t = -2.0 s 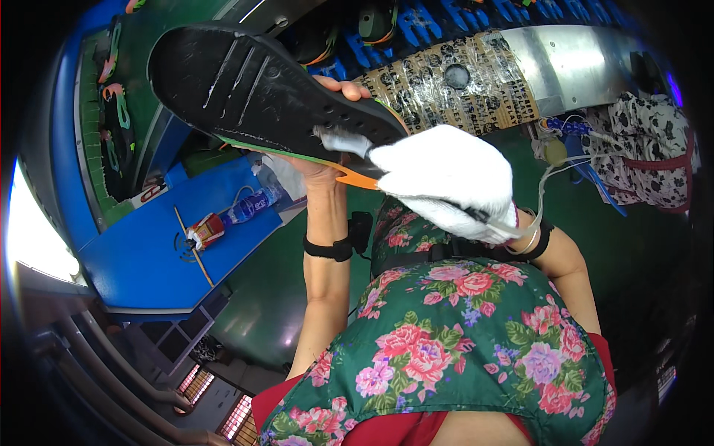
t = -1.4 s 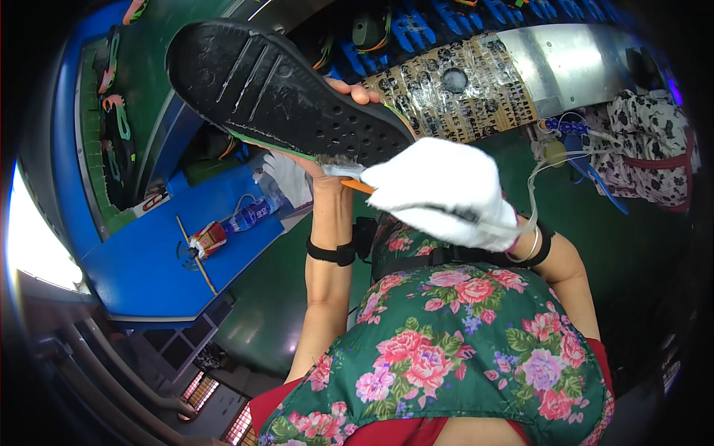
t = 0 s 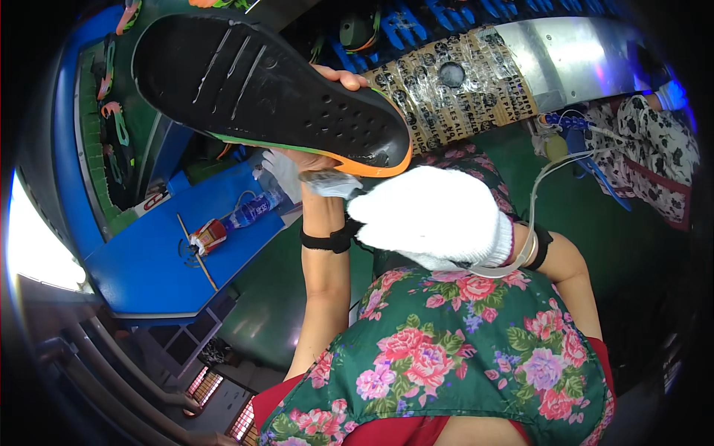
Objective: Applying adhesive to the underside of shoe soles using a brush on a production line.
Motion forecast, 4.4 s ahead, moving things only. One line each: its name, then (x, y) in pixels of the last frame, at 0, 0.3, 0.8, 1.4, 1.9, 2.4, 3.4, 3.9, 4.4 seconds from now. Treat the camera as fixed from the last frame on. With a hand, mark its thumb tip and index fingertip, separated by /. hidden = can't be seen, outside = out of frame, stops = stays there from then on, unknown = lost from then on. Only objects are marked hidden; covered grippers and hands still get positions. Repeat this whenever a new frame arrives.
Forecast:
black shoe sole with orange and green trim: (273, 95) (279, 91) (279, 97) (336, 106) (373, 112) (370, 107) (381, 106) (370, 93) (356, 66)
glue brush with feed tube: (363, 194) (379, 189) (401, 203) (402, 208) (394, 190) (402, 187) (394, 69) (390, 51) (377, 107)
left hand: (247, 131)/(326, 75) (249, 135)/(334, 71) (251, 127)/(336, 84) (284, 111)/(367, 90) (293, 85)/(388, 81) (318, 84)/(394, 96) (319, 132)/(397, 85) (343, 123)/(404, 90) (323, 100)/(392, 67)
right hand: (389, 230)/(366, 225) (397, 228)/(379, 223) (423, 215)/(414, 202) (420, 226)/(400, 220) (415, 217)/(394, 218) (430, 194)/(425, 189) (439, 134)/(409, 99) (420, 131)/(392, 94) (410, 156)/(385, 136)

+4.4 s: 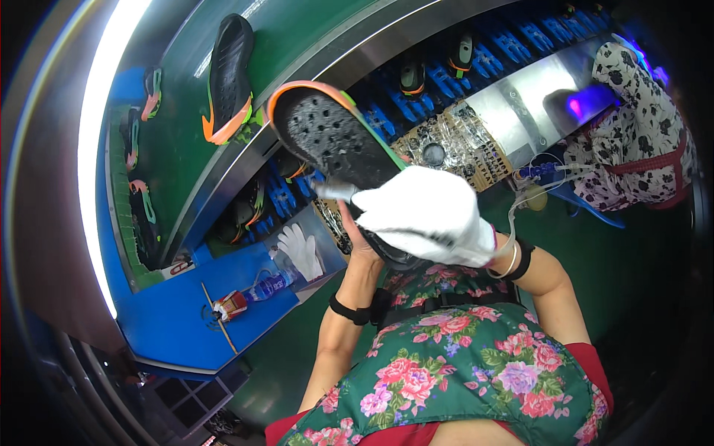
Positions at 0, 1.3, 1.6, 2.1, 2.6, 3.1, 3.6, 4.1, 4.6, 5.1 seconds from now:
black shoe sole with orange and green trim: (351, 162) (327, 164) (319, 162) (310, 172) (312, 183) (339, 179) (383, 169) (367, 167) (254, 242) hidden
glue brush with feed tube: (363, 198) (372, 226) (377, 236) (383, 222) (390, 274) (391, 252) (394, 283) (391, 250) (406, 193) (416, 206)
left hand: (328, 191)/(379, 159) (315, 194)/(381, 142) (299, 189)/(345, 137) (286, 196)/(331, 141) (283, 205)/(337, 147) (292, 198)/(376, 168) (327, 187)/(370, 169) (325, 186)/(373, 167) (233, 294)/(273, 227) (168, 207)/(176, 178)
right hand: (389, 230)/(368, 218) (394, 251)/(373, 246) (396, 249)/(376, 244) (401, 249)/(393, 242) (410, 279)/(403, 273) (408, 276)/(394, 275) (424, 291)/(403, 300) (410, 255)/(404, 248) (428, 199)/(421, 188) (432, 206)/(424, 195)

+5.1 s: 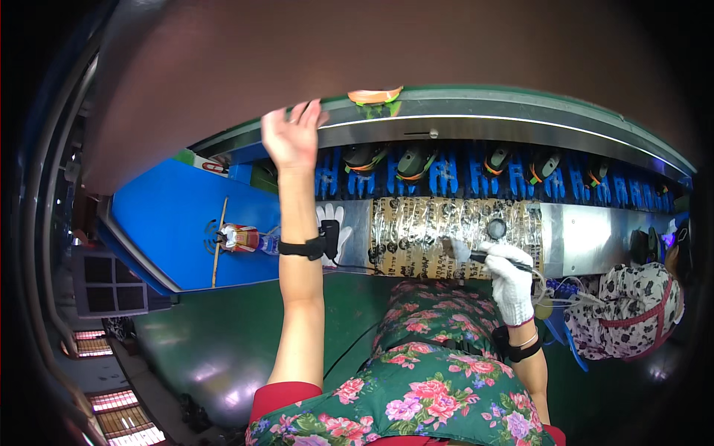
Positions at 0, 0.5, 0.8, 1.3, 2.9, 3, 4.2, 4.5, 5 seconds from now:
glue brush with feed tube: (480, 256) (501, 264) (497, 257) (540, 233) (496, 225) (489, 229) (487, 245) (489, 249) (483, 260)
black shoe sole with orange and green trim: (375, 96) (380, 122) (401, 186) (465, 233) (449, 217) (451, 215) (443, 186) (441, 184) (440, 178)
left hand: (267, 105)/(286, 89) (353, 168)/(338, 150) (399, 206)/(421, 210) (434, 199)/(485, 198) (457, 218)/(477, 226) (458, 218)/(478, 226) (432, 186)/(478, 197) (426, 181)/(476, 190) (421, 170)/(479, 187)
right hand: (492, 263)/(491, 251) (513, 271)/(512, 257) (512, 273)/(511, 259) (531, 265)/(543, 250) (485, 270)/(489, 250) (479, 272)/(480, 252) (481, 275)/(488, 258) (484, 278)/(491, 264) (487, 282)/(490, 270)

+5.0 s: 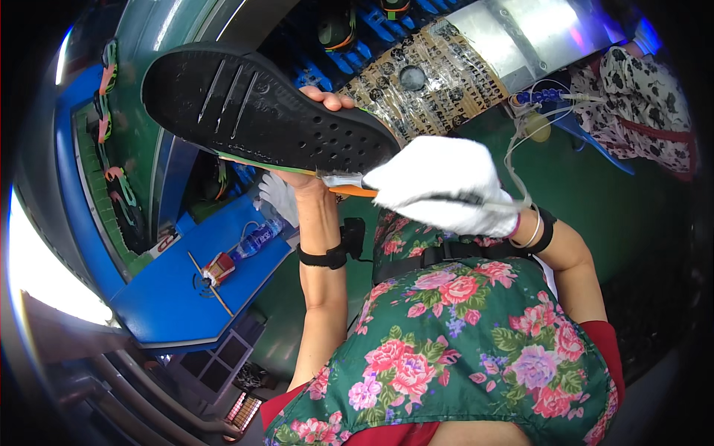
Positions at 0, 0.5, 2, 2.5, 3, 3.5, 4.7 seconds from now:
glue brush with feed tube: (370, 183) (382, 178) (402, 165) (405, 168) (398, 190) (397, 183) (393, 127)
black shoe sole with orange and green trim: (273, 117) (265, 124) (277, 110) (276, 102) (318, 97) (367, 105) (356, 114)
left hand: (233, 146)/(308, 94) (238, 144)/(297, 95) (230, 140)/(315, 84) (245, 126)/(317, 83) (224, 118)/(346, 66) (287, 76)/(388, 72) (295, 158)/(352, 112)
right hand: (399, 203)/(387, 191) (408, 202)/(399, 193) (424, 192)/(417, 179) (425, 191)/(419, 180) (415, 218)/(399, 214) (420, 216)/(402, 217) (420, 157)/(407, 138)

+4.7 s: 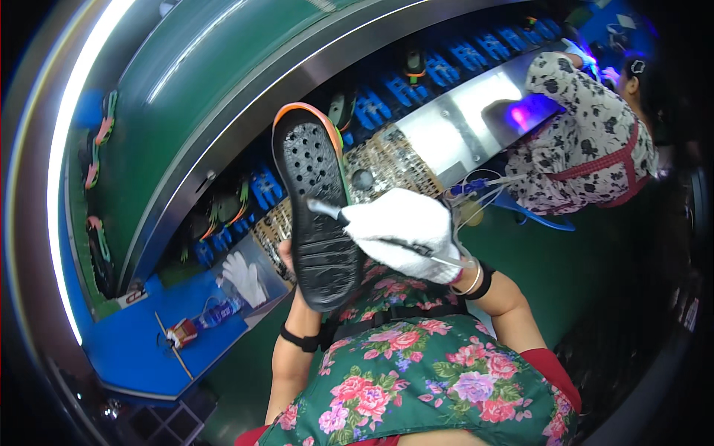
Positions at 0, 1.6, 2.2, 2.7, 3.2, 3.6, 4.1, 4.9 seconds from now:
glue brush with feed tube: (346, 216) (313, 217) (323, 241) (334, 273) (333, 260) (335, 268) (341, 225) (336, 300)
black shoe sole with orange and green trim: (318, 206) (276, 190) (268, 189) (276, 189) (303, 197) (326, 189) (323, 193) (286, 186)
left hand: (268, 238)/(315, 205) (251, 207)/(311, 164) (243, 203)/(290, 156) (241, 209)/(309, 161) (249, 202)/(335, 179) (264, 192)/(335, 184) (281, 195)/(332, 178) (248, 197)/(312, 178)
right hand: (365, 238)/(355, 223) (332, 245)/(316, 232) (343, 263)/(332, 253) (354, 288)/(344, 285) (359, 279)/(345, 273) (363, 299)/(344, 298) (364, 234)/(355, 229) (354, 290)/(346, 284)

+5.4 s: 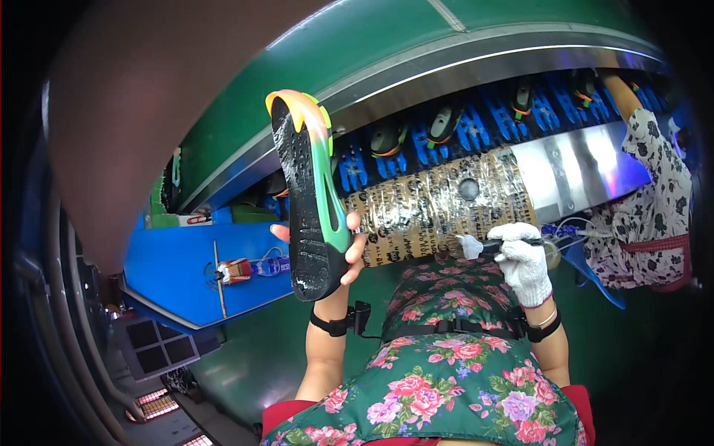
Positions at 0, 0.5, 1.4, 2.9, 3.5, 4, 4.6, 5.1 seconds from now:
glue brush with feed tube: (491, 246) (464, 238) (524, 250) (570, 199) (534, 192) (527, 168) (480, 151) (461, 142)
black shoe sole with orange and green trim: hidden hidden outside outside (387, 15) (371, 113) (461, 181) (467, 185)
left hand: (273, 232)/(331, 200) (194, 196)/(212, 162) (303, 51)/(284, 21) (493, 10)/(474, 0) (388, 29)/(370, 24) (372, 157)/(333, 125) (399, 184)/(461, 168) (406, 186)/(465, 172)
right hand: (508, 248)/(506, 236) (480, 236)/(477, 226) (533, 258)/(533, 246) (578, 204)/(575, 193) (551, 200)/(543, 183) (548, 168)/(537, 148) (503, 179)/(501, 155) (494, 184)/(476, 149)

